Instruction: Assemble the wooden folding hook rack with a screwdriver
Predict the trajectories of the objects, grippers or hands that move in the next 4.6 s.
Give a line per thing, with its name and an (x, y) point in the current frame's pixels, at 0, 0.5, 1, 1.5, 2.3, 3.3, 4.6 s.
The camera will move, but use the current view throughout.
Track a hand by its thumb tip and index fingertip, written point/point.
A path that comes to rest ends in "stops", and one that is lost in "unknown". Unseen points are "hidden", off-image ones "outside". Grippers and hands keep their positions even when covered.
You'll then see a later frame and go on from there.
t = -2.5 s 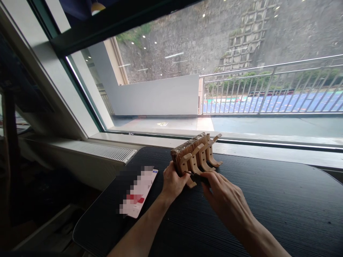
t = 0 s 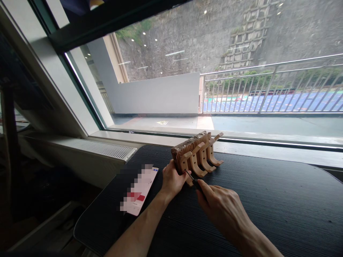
black-handled screwdriver: (195, 183) (195, 186) (198, 181) (198, 184) (205, 182) (207, 179) (199, 179)
right hand: (203, 190)/(198, 186) (202, 191)/(195, 182) (202, 184)/(198, 185) (201, 186)/(199, 182) (208, 185)/(202, 179) (208, 184)/(203, 175) (204, 186)/(198, 180)

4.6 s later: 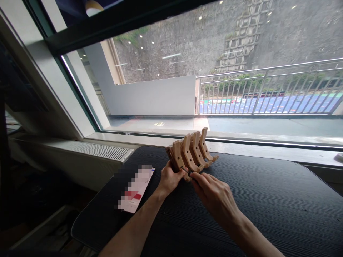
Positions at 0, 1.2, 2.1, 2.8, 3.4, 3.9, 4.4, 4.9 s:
right hand: (195, 181)/(191, 176) (197, 180)/(194, 176) (197, 180)/(194, 174) (196, 182)/(192, 178) (198, 182)/(195, 179) (200, 184)/(196, 180) (197, 183)/(196, 179) (198, 183)/(197, 184)

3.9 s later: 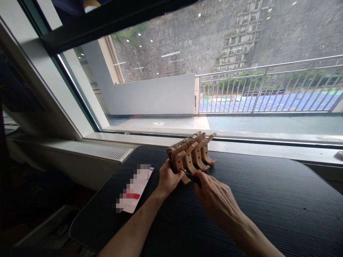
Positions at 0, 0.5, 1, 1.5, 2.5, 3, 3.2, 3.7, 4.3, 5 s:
black-handled screwdriver: (195, 178) (194, 178) (193, 179) (194, 179) (196, 179) (205, 170) (199, 170) (199, 171) (199, 171) (193, 177)
right hand: (198, 184)/(195, 179) (196, 182)/(195, 178) (196, 183)/(195, 183) (197, 185)/(194, 179) (198, 181)/(198, 180) (204, 173)/(203, 169) (203, 176)/(201, 169) (203, 178)/(199, 169) (203, 177)/(199, 169) (197, 186)/(192, 179)

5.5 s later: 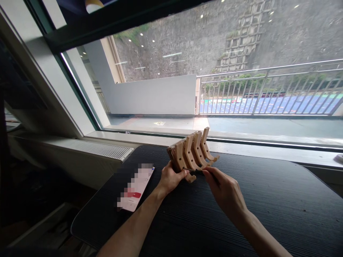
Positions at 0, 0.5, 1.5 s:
black-handled screwdriver: (207, 171) (201, 172) (199, 172)

